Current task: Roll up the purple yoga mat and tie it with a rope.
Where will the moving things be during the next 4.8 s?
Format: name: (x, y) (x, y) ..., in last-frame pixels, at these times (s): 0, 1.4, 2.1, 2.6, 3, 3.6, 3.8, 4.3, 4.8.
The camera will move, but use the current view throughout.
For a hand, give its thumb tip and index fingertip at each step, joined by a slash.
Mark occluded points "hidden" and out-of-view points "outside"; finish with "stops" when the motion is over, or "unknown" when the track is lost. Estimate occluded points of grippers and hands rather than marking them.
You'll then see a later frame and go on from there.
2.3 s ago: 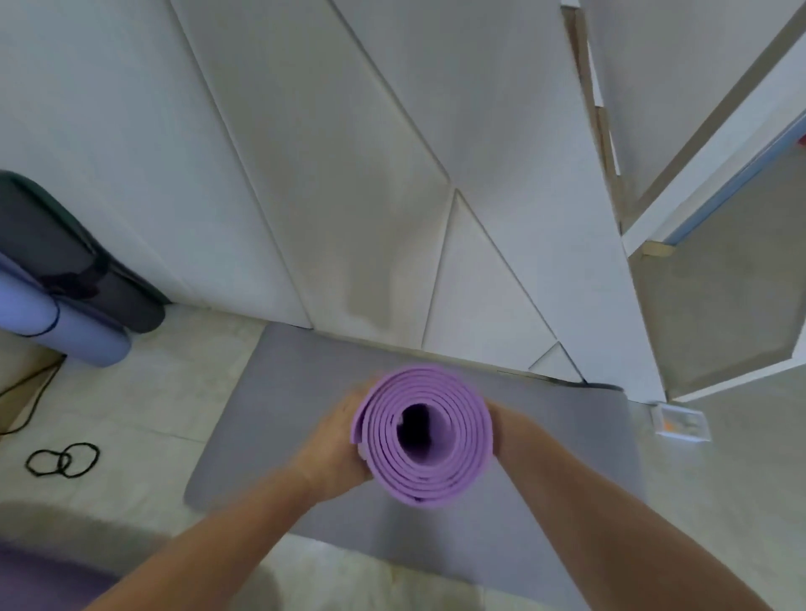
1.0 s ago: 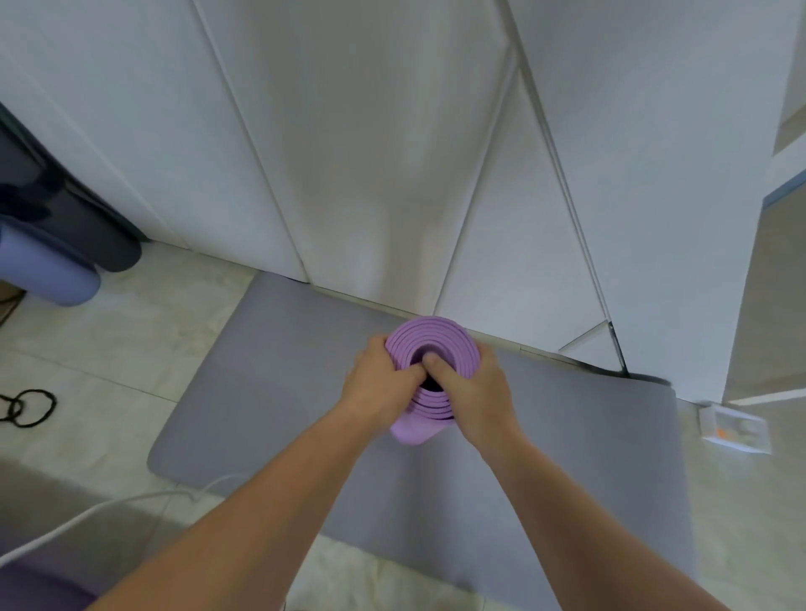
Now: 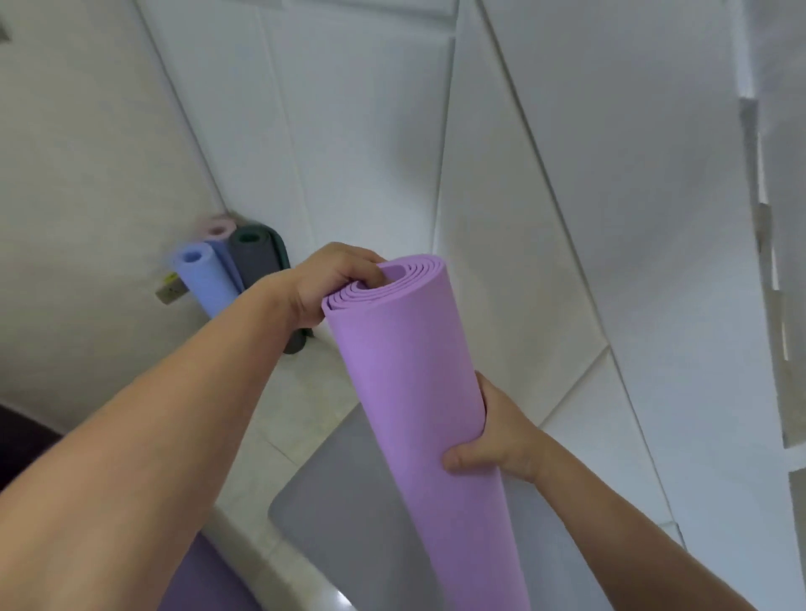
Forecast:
purple yoga mat: (431, 435) (180, 203) (214, 259) (208, 321) (204, 329) (201, 336) (198, 334) (168, 331) (164, 328)
left hand: (380, 293)/(391, 292) (94, 128)/(179, 173) (182, 224)/(224, 248) (208, 324)/(220, 326) (204, 363)/(211, 348) (207, 369)/(193, 348) (203, 368)/(188, 345) (145, 285)/(154, 286) (145, 295)/(140, 291)
right hand: (443, 471)/(444, 385) (136, 176)/(172, 184) (186, 225)/(216, 242) (214, 328)/(221, 323) (221, 363)/(215, 345) (210, 364)/(205, 345) (186, 321)/(189, 303) (168, 287)/(165, 285) (194, 313)/(193, 319)

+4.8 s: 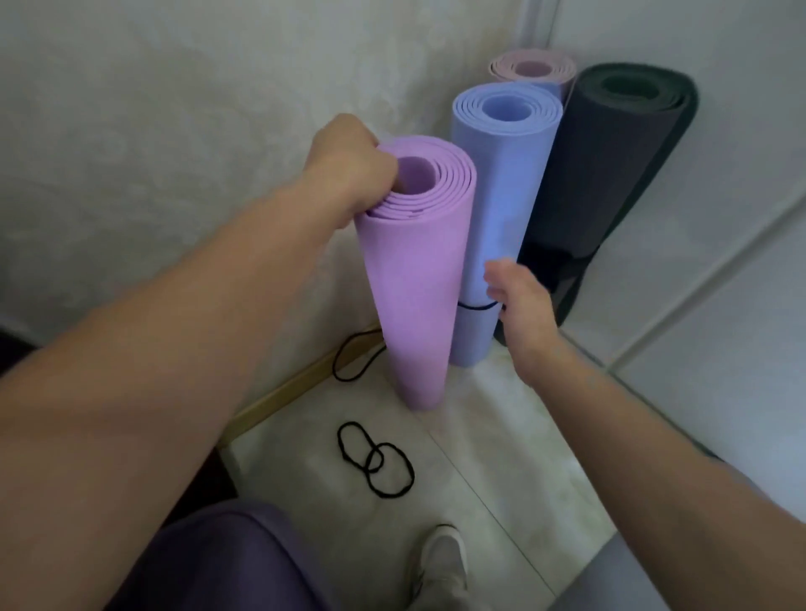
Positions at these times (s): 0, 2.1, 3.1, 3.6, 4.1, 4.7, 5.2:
purple yoga mat: (417, 283) hidden (433, 284) (427, 309) (409, 306) (397, 304) (431, 307)
black rope loop: (389, 470) hidden (416, 407) (464, 261) (445, 252) (319, 150) (395, 173)

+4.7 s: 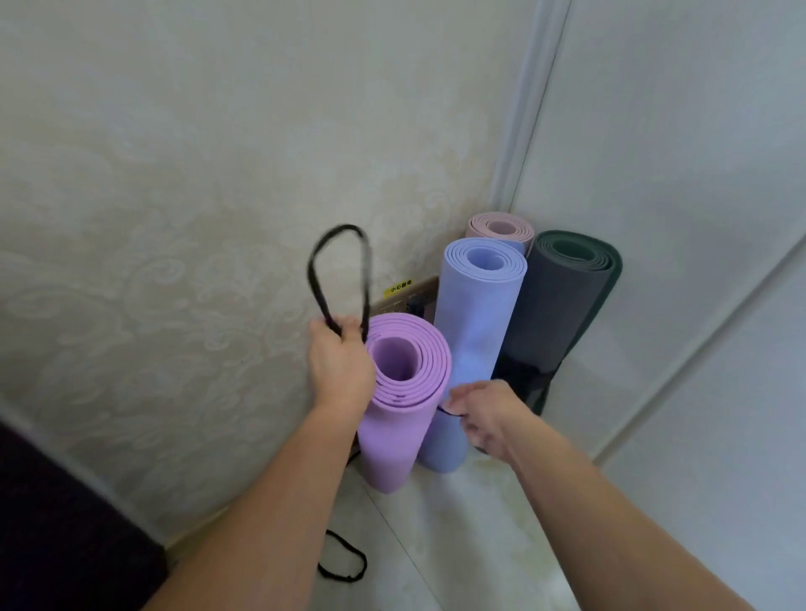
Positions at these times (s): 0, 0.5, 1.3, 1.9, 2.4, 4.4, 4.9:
purple yoga mat: (399, 413) (430, 417) (401, 401) (405, 386) (405, 383) (459, 417) (481, 425)
black rope loop: (340, 280) (401, 303) (421, 341) (413, 381) (405, 376) (445, 490) (457, 501)
left hand: (350, 312)/(350, 321) (410, 316)/(405, 318) (359, 304)/(365, 294) (369, 293)/(379, 294) (359, 325)/(376, 313) (405, 435)/(410, 431) (417, 463)/(425, 456)
right hand: (448, 406)/(454, 401) (418, 286)/(434, 319) (463, 357)/(475, 363) (392, 399)/(394, 424) (436, 372)/(422, 389) (489, 455)/(479, 459) (505, 466)/(493, 461)

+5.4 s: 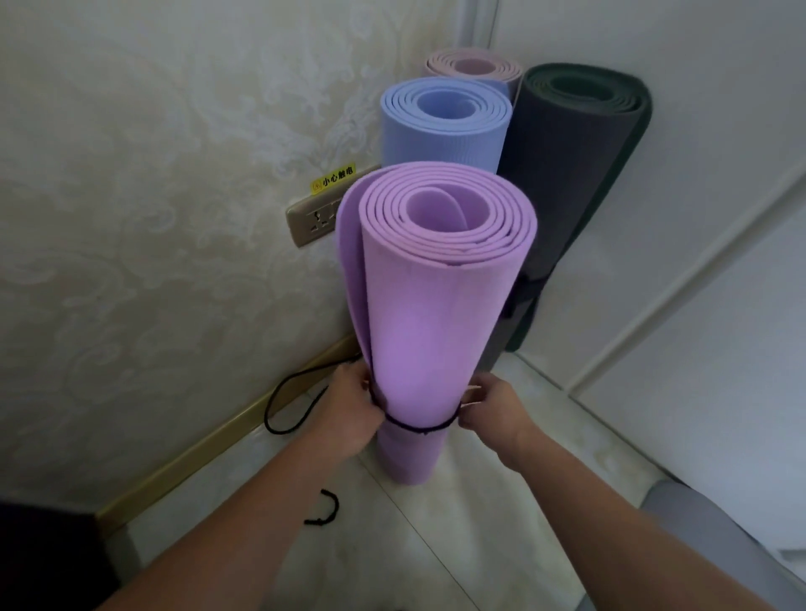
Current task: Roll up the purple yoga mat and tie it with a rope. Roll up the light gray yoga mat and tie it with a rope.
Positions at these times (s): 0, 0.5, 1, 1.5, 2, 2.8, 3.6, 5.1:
purple yoga mat: (426, 340) (503, 311) (521, 291) (512, 285) hidden hidden hidden hidden
light gray yoga mat: (705, 535) (705, 535) (705, 535) (705, 535) (705, 535) (705, 535) (705, 535) outside
black rope loop: (418, 427) (479, 395) (502, 368) (491, 361) (506, 354) stops
left hand: (382, 408)/(393, 379) (508, 378)/(474, 316) (563, 318)/(470, 261) (548, 309)/(468, 256) (565, 315)/(456, 261) outside unknown
right hand: (470, 415)/(457, 390) (486, 386)/(522, 321) (497, 345)/(530, 303) (481, 344)/(529, 303) (527, 359)/(592, 308) outside unknown

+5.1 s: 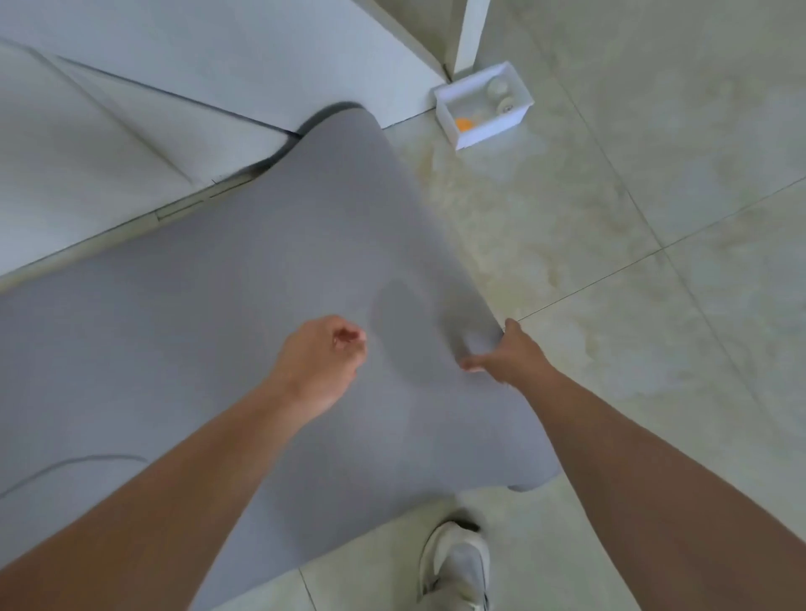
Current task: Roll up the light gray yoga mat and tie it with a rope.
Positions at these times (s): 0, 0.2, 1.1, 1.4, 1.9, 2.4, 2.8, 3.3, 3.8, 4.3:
light gray yoga mat: (239, 372) (196, 366) hidden hidden hidden hidden hidden hidden hidden hidden
left hand: (362, 345)/(364, 354) (358, 343)/(364, 335) unknown
right hand: (457, 369)/(496, 336) (452, 377)/(482, 344) unknown

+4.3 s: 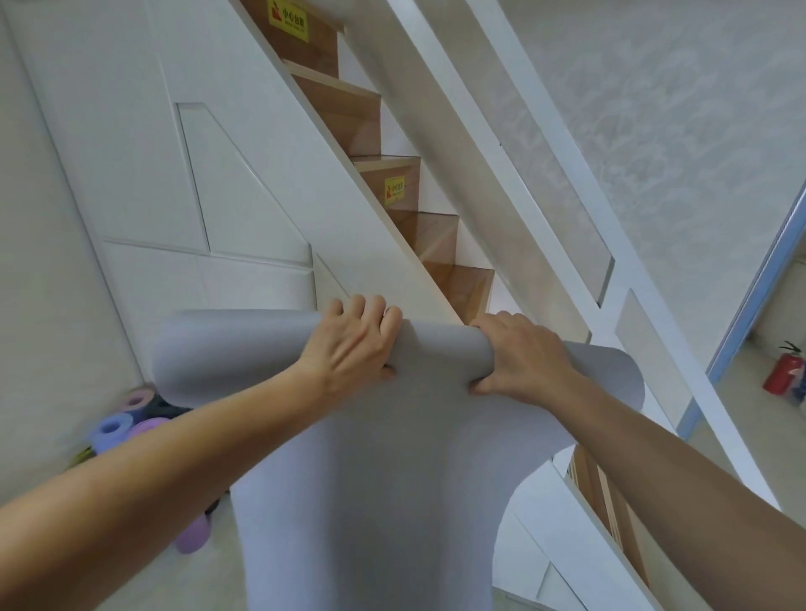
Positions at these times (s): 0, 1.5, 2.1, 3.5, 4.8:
light gray yoga mat: (384, 447) (410, 482) (418, 463) (422, 470) (418, 484)
left hand: (374, 381)/(367, 329) (377, 404)/(367, 378) (394, 400)/(390, 357) (397, 382)/(394, 354) (383, 416)/(393, 355)
right hand: (464, 384)/(470, 328) (444, 407)/(451, 372) (469, 386)/(468, 338) (458, 415)/(457, 384) (448, 417)/(448, 390)

